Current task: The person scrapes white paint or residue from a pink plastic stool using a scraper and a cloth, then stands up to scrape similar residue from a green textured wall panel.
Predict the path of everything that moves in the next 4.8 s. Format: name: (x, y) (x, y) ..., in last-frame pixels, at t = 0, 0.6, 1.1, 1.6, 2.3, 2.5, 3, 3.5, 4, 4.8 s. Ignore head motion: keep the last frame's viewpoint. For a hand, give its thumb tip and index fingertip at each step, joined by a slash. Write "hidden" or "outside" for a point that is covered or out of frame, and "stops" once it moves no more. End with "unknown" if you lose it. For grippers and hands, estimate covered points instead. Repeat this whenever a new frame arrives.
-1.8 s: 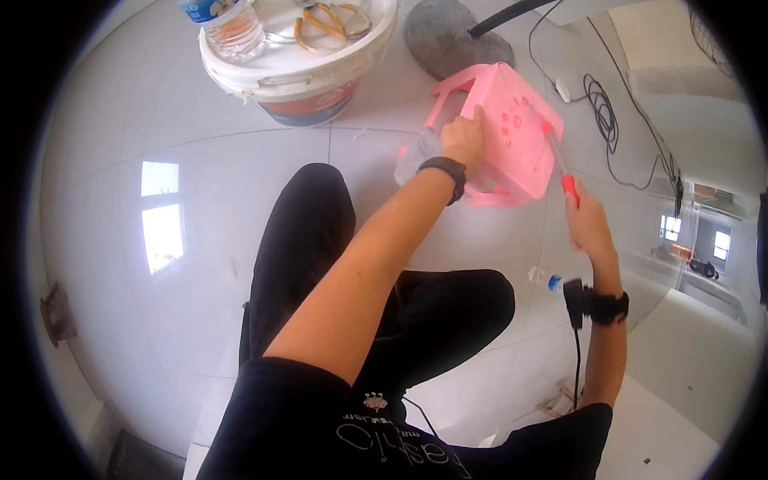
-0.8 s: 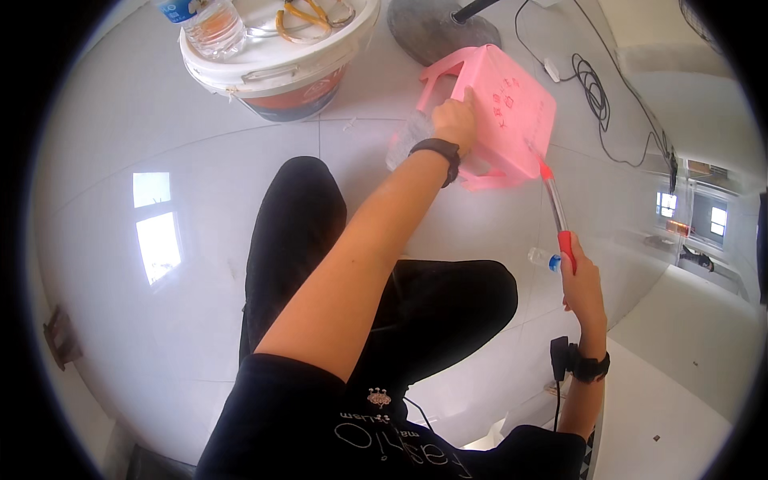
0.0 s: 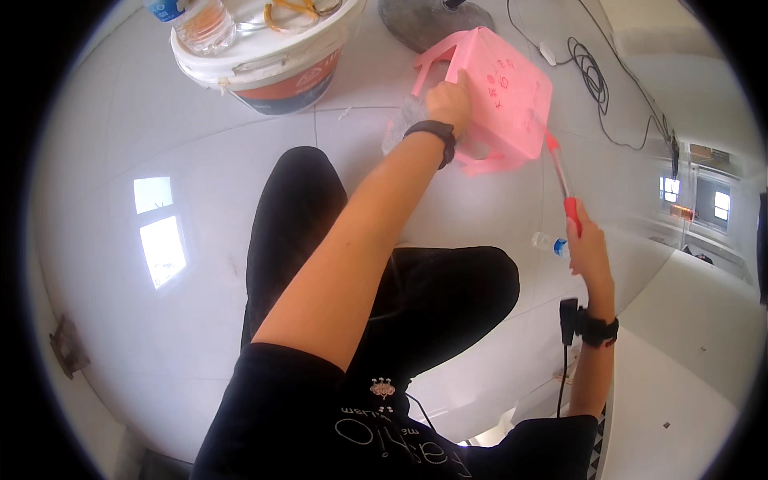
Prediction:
red-handled metal scraper: (562, 175) (552, 206) (563, 183) (558, 197) (555, 177) (554, 182) (560, 166) (566, 155) (570, 167) (570, 166)
right hand: (571, 224)/(574, 204) (561, 260)/(567, 238) (574, 235)/(577, 213) (574, 248)/(577, 228) (571, 230)/(572, 208) (572, 235)/(575, 210) (571, 218)/(572, 198) (574, 197)/(576, 180) (578, 208)/(583, 190) (579, 209)/(583, 190)

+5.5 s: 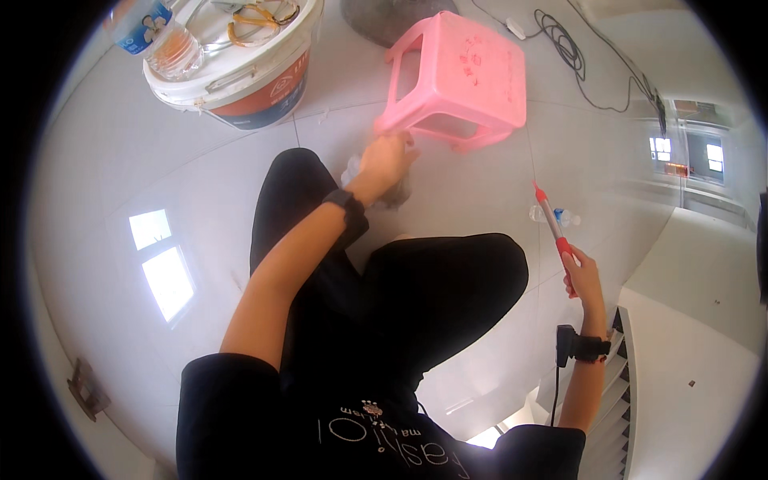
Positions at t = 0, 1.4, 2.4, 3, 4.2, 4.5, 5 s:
pink plastic stool: (461, 82) (479, 100) (503, 158) (439, 118) (459, 117) stops
red-handled metal scraper: (553, 224) (542, 202) (518, 249) (531, 233) (540, 196) (545, 200) (528, 168)
grey cloth: (384, 187) (407, 131) (460, 155) (355, 158) (395, 189) (395, 191) (391, 184)
left hand: (418, 154)/(408, 144) (442, 89)/(441, 94) (501, 137)/(471, 140) (374, 106)/(358, 116) (416, 143)/(398, 119) stops
right hand: (563, 254)/(567, 246) (529, 251)/(528, 237) (513, 304)/(497, 284) (531, 296)/(516, 277) (577, 234)/(570, 214) (576, 232)/(569, 214) (572, 215)/(564, 196)

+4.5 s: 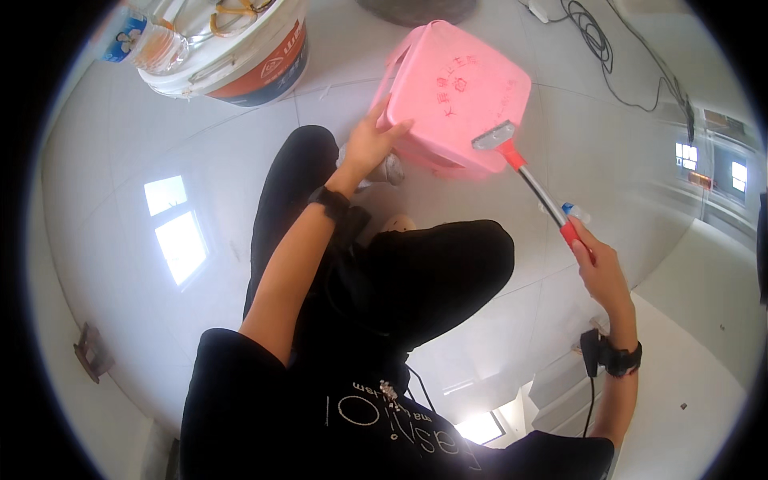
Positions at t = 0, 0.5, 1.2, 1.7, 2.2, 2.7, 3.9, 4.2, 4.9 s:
pink plastic stool: (455, 97) (458, 97) (454, 99) (449, 99) (444, 98) (440, 98) (430, 76) (431, 72) (436, 71)
red-handled metal scraper: (542, 194) (525, 157) (522, 141) (534, 153) (511, 104) (506, 90) (541, 135) (543, 135) (526, 124)
grey cloth: (384, 172) (380, 164) (383, 161) (367, 159) (365, 158) (364, 155) (379, 164) (415, 161) (402, 144)
left hand: (407, 123)/(390, 99) (408, 121)/(393, 94) (405, 125)/(391, 94) (413, 124)/(394, 98) (416, 121)/(395, 95) (417, 119)/(398, 93) (446, 159)/(451, 137) (460, 165)/(473, 132) (463, 151)/(476, 136)
right hand: (572, 235)/(568, 213) (569, 215)/(563, 193) (570, 196)/(563, 175) (571, 189)/(564, 169) (557, 149)/(550, 131) (548, 128)/(540, 114) (594, 171)/(582, 149) (593, 176)/(584, 151) (566, 155)/(561, 132)

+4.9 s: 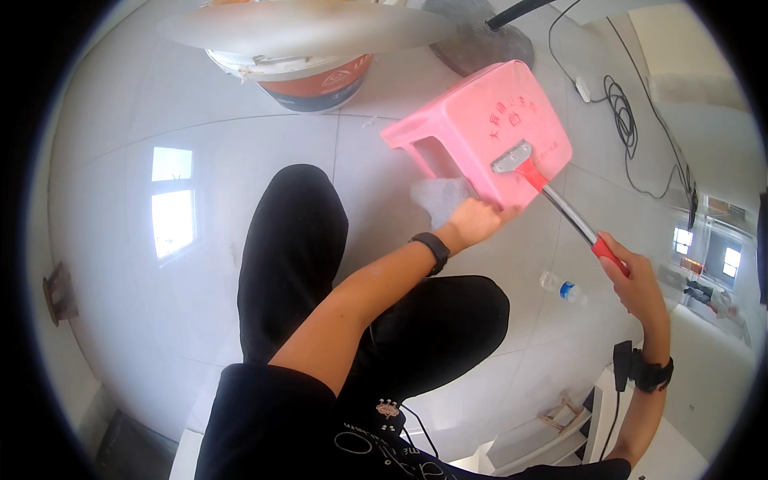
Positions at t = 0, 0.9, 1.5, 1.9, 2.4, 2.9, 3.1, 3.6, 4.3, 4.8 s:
pink plastic stool: (492, 134) (490, 137) (489, 139) (485, 130) (483, 122) (487, 118) (485, 118) (466, 137) (410, 178) (410, 178)
red-handled metal scraper: (571, 214) (528, 126) (572, 162) (578, 218) (532, 199) (538, 191) (536, 194) (526, 199) (473, 234) (484, 233)
grey cloth: (439, 198) (435, 197) (436, 197) (430, 184) (428, 193) (427, 207) (422, 213) (418, 196) (323, 248) (382, 300)
left hand: (497, 221)/(512, 208) (495, 218)/(513, 208) (494, 216)/(515, 204) (486, 206)/(510, 194) (483, 207)/(508, 196) (488, 212)/(510, 197) (485, 212)/(509, 197) (452, 214)/(479, 200) (363, 250)/(354, 247) (379, 275)/(378, 297)
right hand: (601, 253)/(600, 228) (575, 184)/(574, 163) (607, 257)/(611, 219) (593, 288)/(618, 257) (539, 256)/(539, 240) (533, 238)/(540, 229) (535, 238)/(543, 221) (532, 238)/(533, 227) (496, 259)/(501, 249) (502, 262)/(509, 250)

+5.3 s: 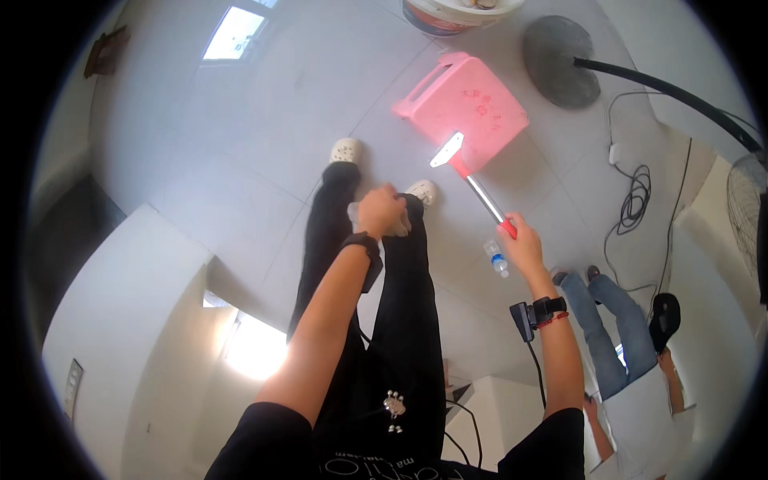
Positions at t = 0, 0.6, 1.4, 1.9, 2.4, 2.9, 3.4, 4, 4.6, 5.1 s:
pink plastic stool: (464, 112) (465, 112) (469, 118) (465, 119) (467, 122) (470, 124) (474, 128) (476, 133) (483, 136) (485, 137)
red-handled metal scraper: (481, 194) (481, 176) (471, 158) (480, 169) (489, 165) (504, 171) (511, 151) (512, 180) (518, 171) (524, 166)
grey cloth: (377, 218) (414, 175) (418, 168) (418, 176) (423, 174) (424, 171) (428, 174) (430, 180) (434, 186) (438, 181)
left hand: (401, 202)/(394, 197) (454, 192)/(449, 158) (462, 180)/(460, 184) (459, 182)/(456, 175) (458, 178)/(450, 144) (457, 181)/(451, 148) (461, 184)/(457, 151) (465, 189)/(461, 156) (465, 200)/(471, 169) (467, 200)/(476, 171)
right hand: (501, 230)/(507, 222) (500, 214)/(500, 193) (495, 209)/(494, 182) (500, 216)/(500, 188) (505, 213)/(510, 185) (515, 208)/(518, 184) (527, 202)/(527, 178) (530, 219)/(530, 196) (534, 213)/(533, 194) (538, 201)/(537, 183)

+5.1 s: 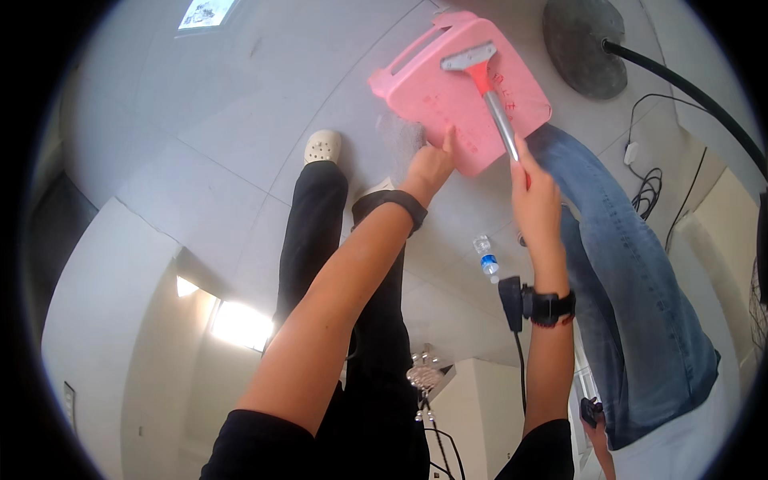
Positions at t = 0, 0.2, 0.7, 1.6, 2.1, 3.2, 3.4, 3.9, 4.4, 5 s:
red-handled metal scraper: (499, 118) (496, 120) (452, 138) (471, 128) (406, 133) (59, 238) (47, 226) hidden hidden hidden
grey cloth: (401, 138) (398, 137) (373, 164) (338, 202) (276, 224) (83, 242) (56, 224) hidden hidden hidden
left hand: (435, 162)/(448, 128) (437, 162)/(451, 126) (419, 172)/(419, 162) (377, 197)/(378, 200) (307, 207)/(310, 209) (58, 231)/(73, 218) unknown
right hand: (516, 164)/(517, 142) (515, 161)/(515, 137) (468, 182)/(472, 155) (485, 157)/(486, 137) (426, 158)/(422, 136) (59, 246)/(54, 227) (44, 229)/(45, 211) unknown

